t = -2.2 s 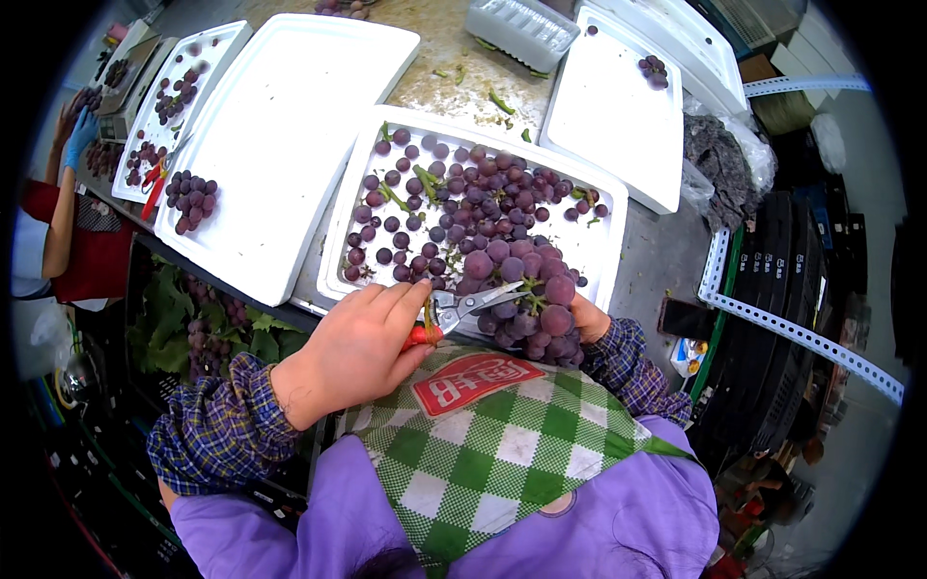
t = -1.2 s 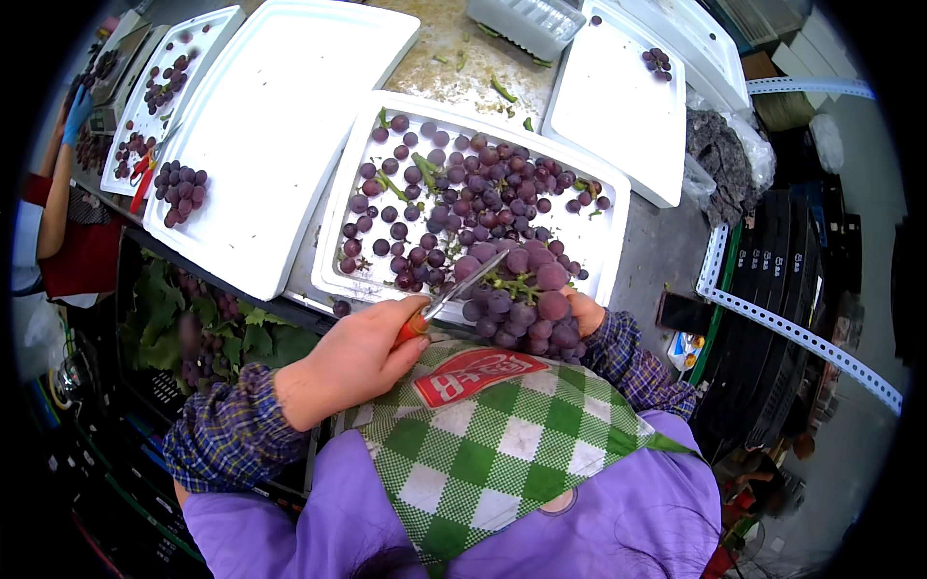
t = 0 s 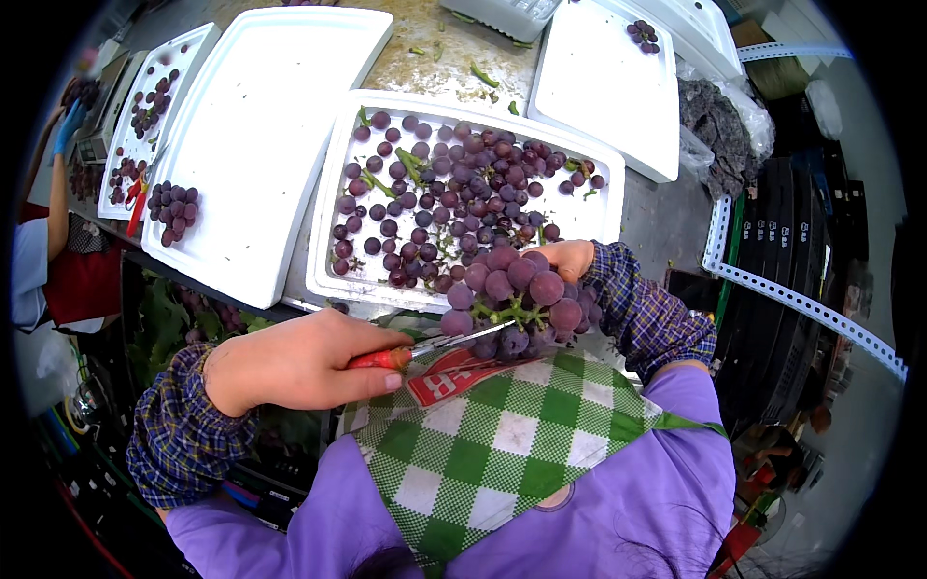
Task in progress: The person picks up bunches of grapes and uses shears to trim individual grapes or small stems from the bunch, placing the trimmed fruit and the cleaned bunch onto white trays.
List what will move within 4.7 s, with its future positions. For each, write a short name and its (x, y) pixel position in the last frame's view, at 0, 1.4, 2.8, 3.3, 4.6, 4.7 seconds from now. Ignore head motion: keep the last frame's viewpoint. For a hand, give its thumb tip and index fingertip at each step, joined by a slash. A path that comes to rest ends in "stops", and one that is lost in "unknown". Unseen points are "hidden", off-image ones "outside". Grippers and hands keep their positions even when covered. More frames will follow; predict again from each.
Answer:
large bunch of purple grapes: (520, 301) (533, 319) (522, 304) (515, 312) (514, 282) (513, 284)
red-handled pruning shears: (406, 355) (427, 323) (410, 278) (411, 288) (382, 289) (383, 291)
left hand: (394, 384)/(408, 344) (391, 351)/(413, 287) (361, 287)/(403, 237) (366, 287)/(409, 243) (350, 326)/(373, 261) (351, 330)/(374, 264)
right hand: (556, 279)/(490, 280) (597, 302)/(548, 293) (574, 304)/(514, 284) (527, 296)/(499, 288) (553, 278)/(507, 248) (543, 272)/(497, 248)

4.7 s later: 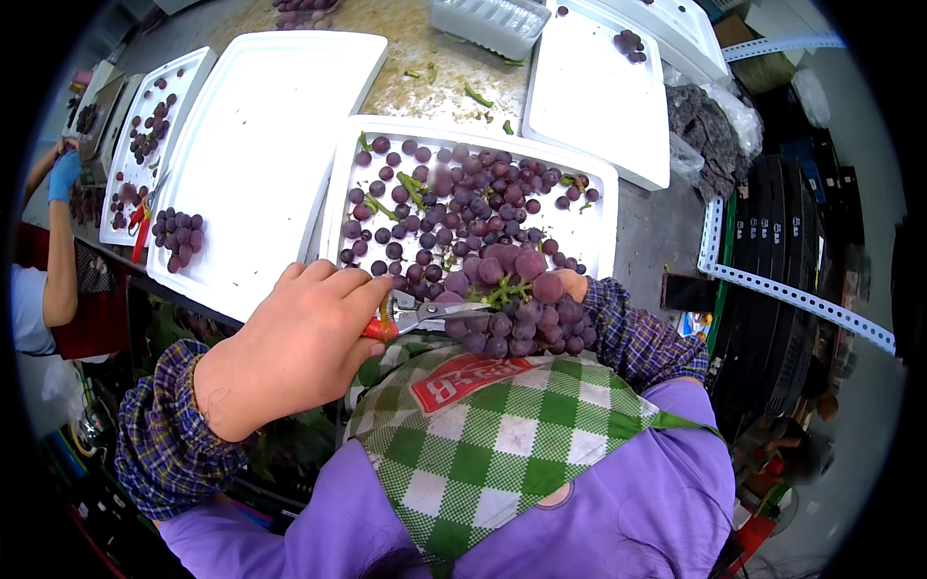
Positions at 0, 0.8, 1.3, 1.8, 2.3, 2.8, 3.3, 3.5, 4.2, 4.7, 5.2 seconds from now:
large bunch of purple grapes: (517, 301) (513, 314) (513, 311) (514, 309) (513, 308) (512, 293) (512, 273) (510, 265) (511, 272) stops
red-handled pruning shears: (395, 314) (407, 319) (403, 333) (414, 336) (415, 335) (413, 321) (407, 293) (430, 298) (447, 305) (432, 314) (431, 310)
left hand: (367, 352)/(386, 290) (380, 340)/(391, 304) (388, 358)/(401, 327) (410, 360)/(402, 349) (411, 358)/(406, 344) (415, 343)/(400, 333) (407, 321)/(398, 288) (426, 332)/(415, 280) (439, 339)/(433, 289) (430, 343)/(422, 302) (418, 339)/(417, 299)
right hand: (545, 289)/(501, 268) (528, 296)/(487, 290) (528, 293)/(484, 287) (523, 298)/(479, 290) (521, 294)/(475, 287) (522, 281)/(475, 270) (526, 243)/(483, 247) (541, 249)/(497, 258) (546, 254)/(498, 263) stops

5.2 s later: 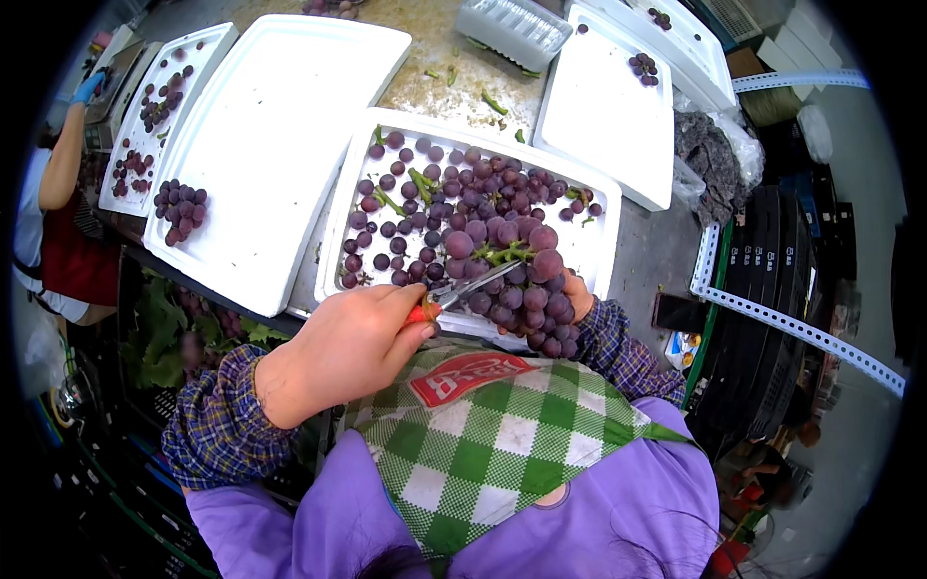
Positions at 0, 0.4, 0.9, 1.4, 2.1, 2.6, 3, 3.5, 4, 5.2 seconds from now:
large bunch of purple grapes: (514, 281) (515, 286) (515, 286) (518, 283) (581, 286) hidden hidden hidden hidden hidden
red-handled pruning shears: (436, 304) (441, 304) (440, 304) (432, 300) (360, 321) (284, 243) stops
left hand: (420, 332)/(422, 293) (423, 332)/(425, 296) (425, 328)/(418, 311) (418, 322)/(412, 309) (363, 344)/(351, 301) (296, 263)/(271, 229) (350, 342)/(360, 319) (342, 330)/(330, 325) (416, 351)/(424, 342) (448, 282)/(443, 281)
right hand: (546, 262)/(498, 270) (544, 269)/(499, 277) (544, 270)/(499, 276) (550, 263)/(501, 270) (602, 271)/(571, 253) unknown

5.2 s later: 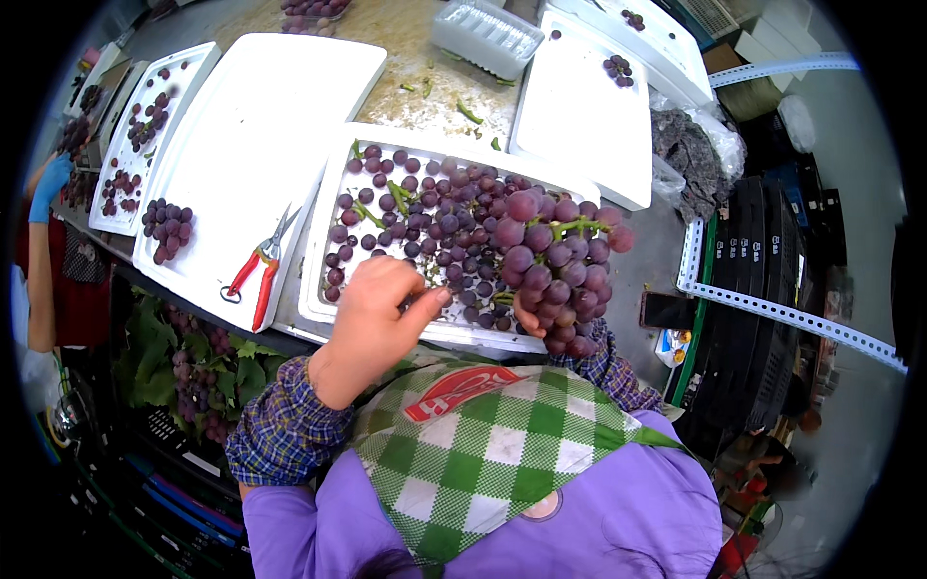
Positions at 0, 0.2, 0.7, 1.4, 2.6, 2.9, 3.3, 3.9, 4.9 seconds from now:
large bunch of purple grapes: hidden hidden hidden hidden (515, 200) (522, 192) (535, 185) (535, 179) (520, 173)
red-handled pruning shears: (265, 256) (265, 256) (266, 253) (255, 256) (428, 358) (459, 347) (483, 354) (476, 353) (482, 347)
left hand: (427, 290)/(423, 290) (324, 263)/(319, 236) (290, 293)/(261, 250) (272, 270)/(251, 250) (422, 382)/(430, 334) (454, 365)/(460, 346) (468, 355)/(486, 371) (469, 367)/(476, 348) (473, 357)/(476, 372)

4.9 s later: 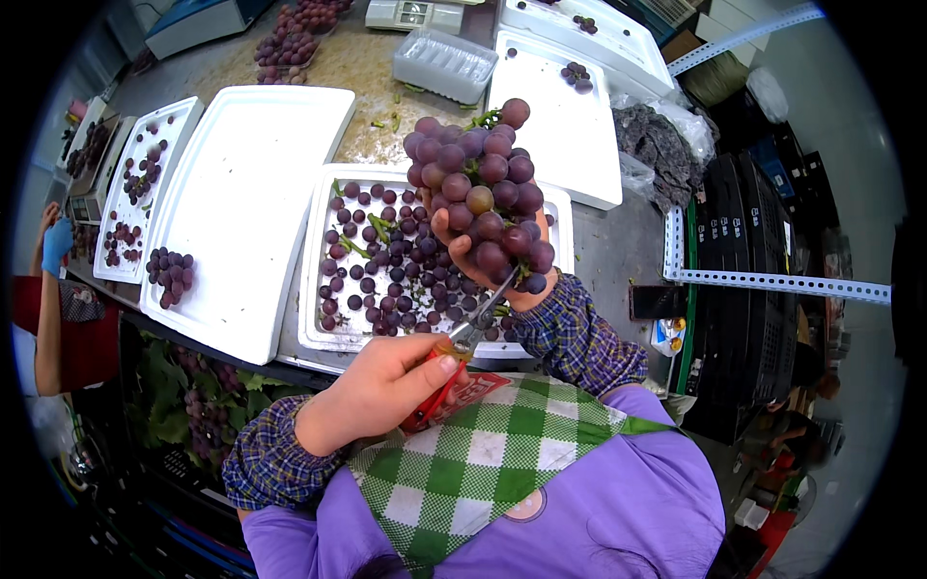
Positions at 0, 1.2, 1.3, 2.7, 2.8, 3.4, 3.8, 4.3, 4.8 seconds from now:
large bunch of purple grapes: (479, 190) (477, 161) (482, 162) (469, 198) (462, 207) (439, 252) (452, 251) (449, 253) (448, 259)
red-handled pruning shears: (455, 347) (427, 310) (428, 313) (415, 360) (413, 358) (421, 323) (442, 296) (445, 305) (433, 319)
left hand: (452, 360)/(460, 376) (433, 328)/(434, 328) (436, 327)/(437, 327) (400, 364)/(424, 380) (396, 351)/(421, 382) (399, 287)/(422, 353) (419, 260)/(442, 320) (427, 275)/(442, 334) (441, 305)/(418, 348)
right hand: (518, 173)/(445, 172) (520, 136)/(448, 134) (526, 136)/(454, 132) (521, 173)/(453, 173) (513, 179)/(447, 180) (470, 220)/(417, 230) (477, 228)/(434, 230) (475, 235)/(432, 240) (474, 236)/(429, 244)

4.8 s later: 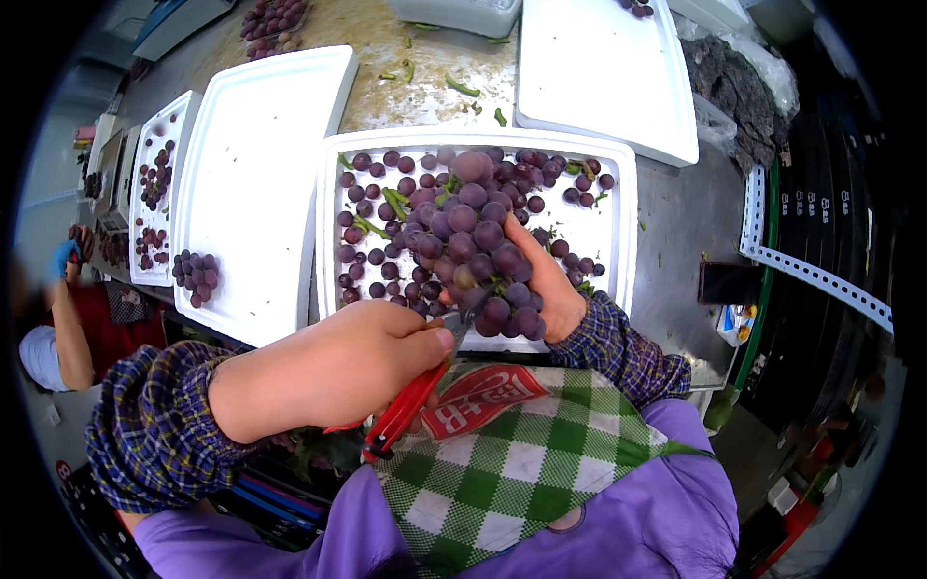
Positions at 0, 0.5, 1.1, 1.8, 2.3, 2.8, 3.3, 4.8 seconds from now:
large bunch of purple grapes: (474, 246) (465, 249) (466, 247) (466, 251) (466, 250) (471, 237) (491, 196) (528, 141)
red-handled pruning shears: (439, 350) (440, 340) (430, 346) (415, 355) (422, 349) (374, 386) (366, 386) (454, 344)
left hand: (445, 338)/(424, 381) (464, 375)/(435, 350) (436, 370)/(420, 370) (411, 401)/(378, 380) (424, 388)/(389, 372) (371, 417)/(352, 385) (373, 405)/(368, 390) (429, 343)/(477, 357)
right hand: (506, 215)/(451, 226) (500, 220)/(447, 236) (506, 219)/(452, 234) (502, 222)/(450, 235) (504, 225)/(450, 236) (501, 211)/(450, 215) (518, 168)/(473, 156) (548, 157)/(554, 112)

